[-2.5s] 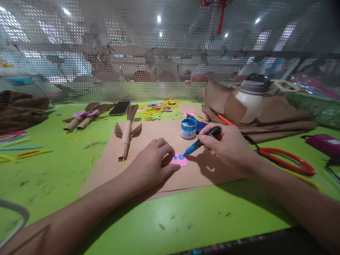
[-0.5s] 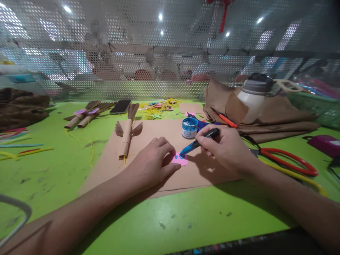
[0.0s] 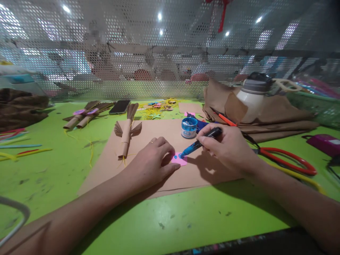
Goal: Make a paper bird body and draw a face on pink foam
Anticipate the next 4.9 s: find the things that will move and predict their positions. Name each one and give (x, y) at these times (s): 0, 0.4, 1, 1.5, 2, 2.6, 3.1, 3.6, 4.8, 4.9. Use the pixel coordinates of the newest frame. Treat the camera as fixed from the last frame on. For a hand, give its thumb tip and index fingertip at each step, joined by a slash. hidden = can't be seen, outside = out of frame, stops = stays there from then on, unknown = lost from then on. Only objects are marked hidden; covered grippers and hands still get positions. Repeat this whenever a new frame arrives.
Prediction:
black marker pen with blue paint-covered tip: (201, 142) (199, 143) (206, 138) (201, 142) (199, 144) (197, 145) (195, 144) stops
left hand: (179, 164)/(174, 158) (180, 164)/(174, 158) (180, 163)/(175, 157) (180, 164)/(174, 159) (177, 164)/(175, 159) (177, 163)/(174, 158) (176, 163)/(173, 159) (175, 164)/(173, 159) (167, 167)/(166, 169) (165, 170)/(161, 176)
right hand: (200, 140)/(199, 143) (197, 141)/(197, 143) (204, 135)/(205, 139) (201, 140)/(200, 143) (198, 142)/(197, 144) (196, 143)/(196, 145) (194, 143)/(195, 145) (192, 146)/(193, 148) stops

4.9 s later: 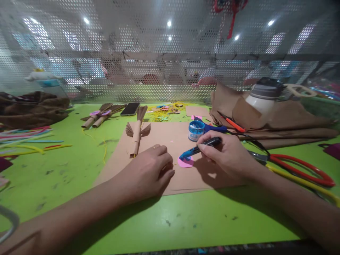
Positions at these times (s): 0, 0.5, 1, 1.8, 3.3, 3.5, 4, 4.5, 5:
left hand: (172, 170)/(168, 175) (178, 172)/(181, 175) (181, 178)/(183, 177) stops

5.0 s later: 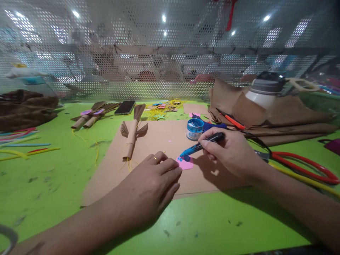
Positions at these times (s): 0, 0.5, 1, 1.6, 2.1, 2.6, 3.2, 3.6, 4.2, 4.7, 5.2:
black marker pen with blue paint-covered tip: (202, 145) (202, 145) (204, 144) (204, 144) (204, 145) (209, 140) (219, 101) (204, 116) (221, 105) (213, 140) (205, 145)
left hand: (182, 184)/(184, 180) (182, 184)/(184, 179) (182, 184)/(184, 179) (181, 184)/(184, 181) (181, 183)/(184, 180) (181, 183)/(184, 180) (177, 184)/(177, 186) (176, 184)/(178, 186) (178, 183)/(183, 183) (181, 183)/(183, 183) (181, 183)/(185, 180)
right hand: (202, 143)/(202, 146) (201, 144)/(203, 147) (203, 142)/(205, 146) (202, 142)/(205, 146) (202, 141)/(205, 147) (206, 133)/(209, 139) (220, 93)/(222, 96) (195, 115)/(199, 121) (225, 92)/(227, 103) (213, 130)/(215, 137) (204, 138)/(206, 144)

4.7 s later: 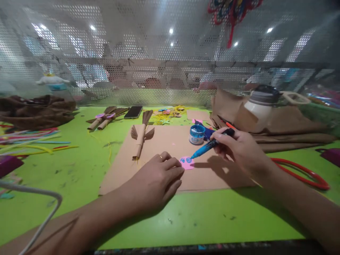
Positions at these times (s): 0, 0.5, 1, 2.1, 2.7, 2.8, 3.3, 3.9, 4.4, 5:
black marker pen with blue paint-covered tip: (212, 144) (205, 148) (202, 149) (202, 149) (205, 148) stops
right hand: (212, 135)/(214, 142) (204, 142)/(206, 147) (202, 145)/(203, 149) (203, 145)/(203, 149) (204, 144)/(205, 148) stops

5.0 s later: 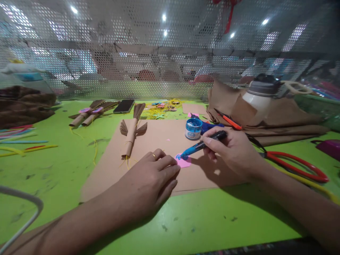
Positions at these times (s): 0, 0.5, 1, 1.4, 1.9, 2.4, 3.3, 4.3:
right hand: (201, 140)/(204, 145) (202, 140)/(204, 145) (203, 147)/(200, 146) (202, 148)/(199, 148) (205, 149)/(199, 150) (206, 148)/(201, 148) (206, 148)/(201, 147) (204, 149)/(200, 150)

